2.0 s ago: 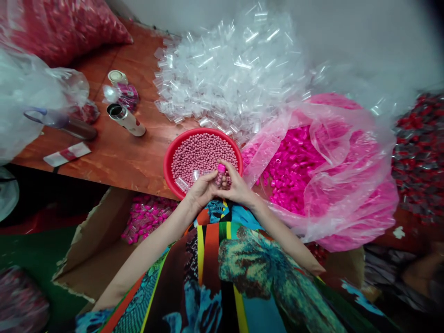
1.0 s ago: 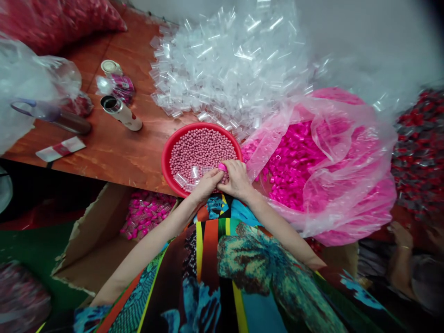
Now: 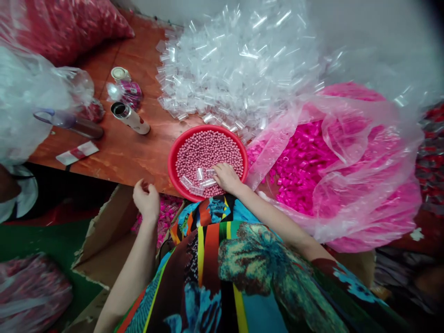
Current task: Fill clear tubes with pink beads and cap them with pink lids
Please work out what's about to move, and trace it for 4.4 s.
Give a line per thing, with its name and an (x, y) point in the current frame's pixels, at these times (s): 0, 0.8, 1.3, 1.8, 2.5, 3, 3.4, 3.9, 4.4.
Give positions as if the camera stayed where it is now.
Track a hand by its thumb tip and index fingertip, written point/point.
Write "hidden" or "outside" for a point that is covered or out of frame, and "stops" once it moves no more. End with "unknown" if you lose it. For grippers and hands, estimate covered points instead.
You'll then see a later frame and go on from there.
clear plastic tube: (211, 173) (224, 167) (225, 164) (225, 162) (218, 172) (215, 176) (221, 177) stops
pink lid: hidden hidden hidden hidden (229, 161) (219, 165) stops
right hand: (213, 177)/(209, 172) (227, 175)/(225, 170) unknown

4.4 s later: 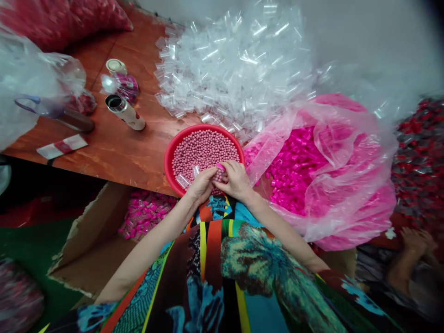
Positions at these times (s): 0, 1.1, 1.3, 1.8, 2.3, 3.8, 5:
clear plastic tube: hidden hidden hidden hidden (206, 181) (214, 173) (224, 169)

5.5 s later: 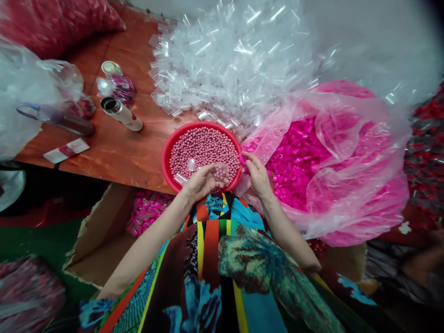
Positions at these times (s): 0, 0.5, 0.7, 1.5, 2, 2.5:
pink lid: (242, 159) (234, 166) (233, 167) (219, 157) (216, 164) (215, 165)
right hand: (248, 161)/(243, 154) (236, 167)/(232, 163) (234, 167)/(232, 162) (221, 158)/(218, 155) (218, 164)/(215, 162) (218, 166)/(215, 164)

